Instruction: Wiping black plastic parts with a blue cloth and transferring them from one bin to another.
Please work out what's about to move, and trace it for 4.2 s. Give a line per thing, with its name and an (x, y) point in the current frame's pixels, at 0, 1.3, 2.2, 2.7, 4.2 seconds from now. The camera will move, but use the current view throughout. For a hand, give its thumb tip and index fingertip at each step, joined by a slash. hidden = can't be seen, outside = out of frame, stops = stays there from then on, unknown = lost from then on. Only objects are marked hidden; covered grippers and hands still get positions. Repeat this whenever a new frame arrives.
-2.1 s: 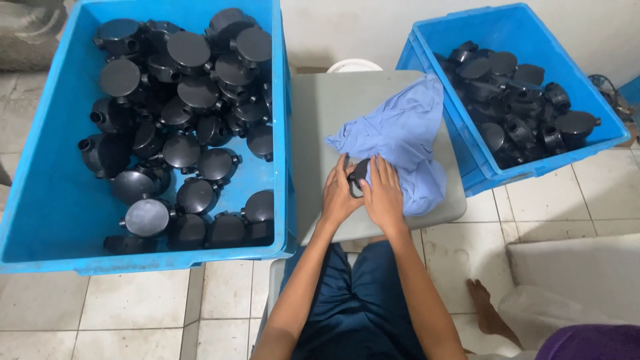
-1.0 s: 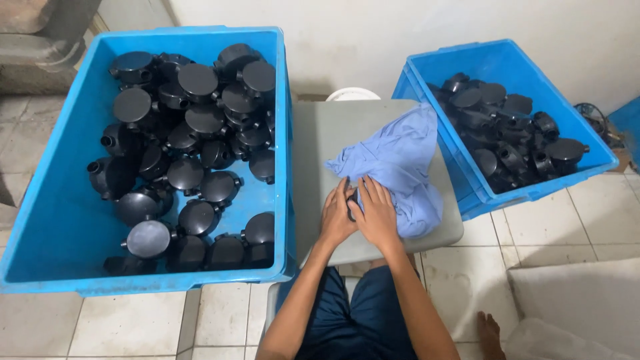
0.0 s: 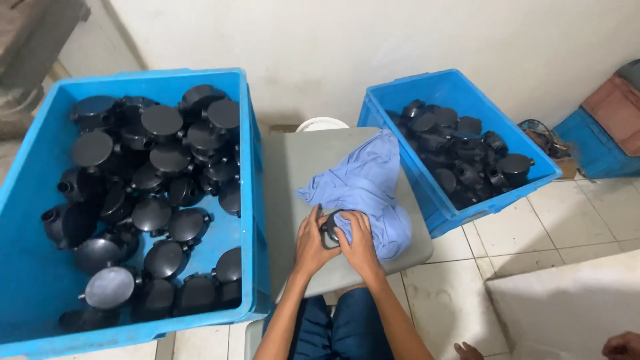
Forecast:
left hand: (343, 247)/(316, 206) (340, 246)/(315, 207) (346, 242)/(318, 207) (343, 251)/(328, 213) (341, 243)/(312, 205)
right hand: (337, 230)/(338, 214) (323, 241)/(340, 207) (360, 222)/(353, 220) (333, 233)/(329, 223) (321, 254)/(331, 220)

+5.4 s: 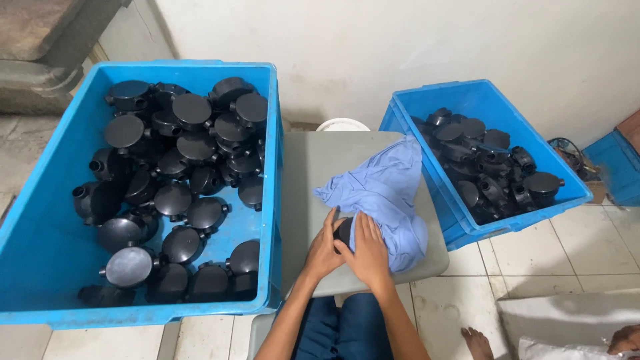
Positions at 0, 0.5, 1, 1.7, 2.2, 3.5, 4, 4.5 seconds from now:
left hand: (352, 256)/(333, 209) (355, 250)/(334, 208) (354, 256)/(332, 208) (355, 258)/(337, 209) (354, 255)/(341, 211) (359, 248)/(341, 214) (353, 241)/(337, 211) (353, 242)/(337, 212)
right hand: (334, 246)/(356, 218) (337, 252)/(358, 220) (340, 254)/(350, 225) (338, 249)/(352, 221) (340, 251)/(340, 235) (382, 239)/(375, 230) (366, 245)/(362, 231) (355, 245)/(358, 248)

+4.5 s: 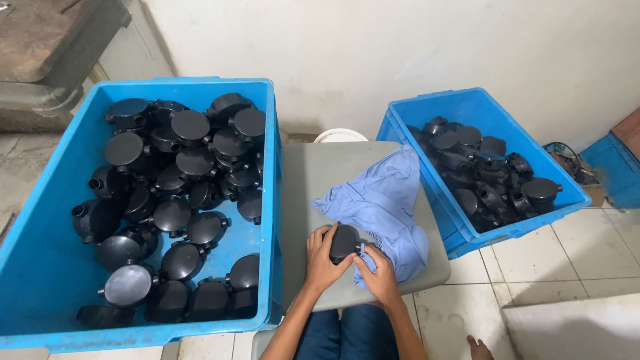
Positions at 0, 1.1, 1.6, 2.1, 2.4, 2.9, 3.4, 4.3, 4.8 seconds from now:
left hand: (354, 251)/(336, 221) (351, 263)/(329, 218) (353, 263)/(328, 219) (354, 267)/(335, 221) (354, 268)/(332, 220) (352, 267)/(331, 219) (354, 264)/(330, 219) (360, 272)/(342, 222) (361, 271)/(344, 222)
right hand: (356, 254)/(359, 257) (322, 254)/(335, 231) (328, 246)/(348, 225) (330, 249)/(349, 224) (341, 263)/(351, 239) (334, 261)/(344, 235) (328, 265)/(340, 233) (339, 256)/(363, 230) (344, 258)/(363, 232)

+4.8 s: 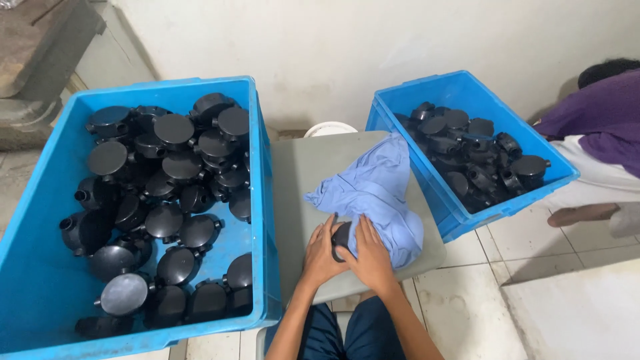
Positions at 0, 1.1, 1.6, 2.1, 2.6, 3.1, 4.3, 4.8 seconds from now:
left hand: (356, 260)/(335, 213) (353, 262)/(334, 216) (353, 259)/(333, 215) (354, 260)/(331, 215) (355, 260)/(331, 216) (350, 260)/(330, 216) (358, 257)/(328, 213) (349, 249)/(331, 224)
right hand: (338, 249)/(356, 222) (333, 246)/(348, 219) (335, 245)/(353, 218) (334, 247)/(350, 220) (337, 242)/(352, 217) (333, 249)/(354, 221) (365, 211)/(355, 218) (348, 234)/(347, 230)

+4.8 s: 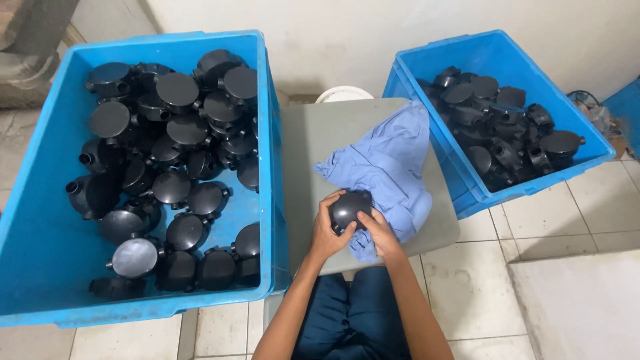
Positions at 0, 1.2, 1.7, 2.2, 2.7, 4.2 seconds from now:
left hand: (359, 223)/(341, 197) (352, 220)/(339, 193) (363, 220)/(325, 195) (356, 220)/(331, 192) (353, 216)/(332, 192) (354, 218)/(334, 187)
right hand: (358, 207)/(357, 203) (357, 211)/(360, 208) (362, 209)/(365, 197) (360, 212)/(355, 206) (356, 210)/(350, 212) (336, 246)/(342, 212)

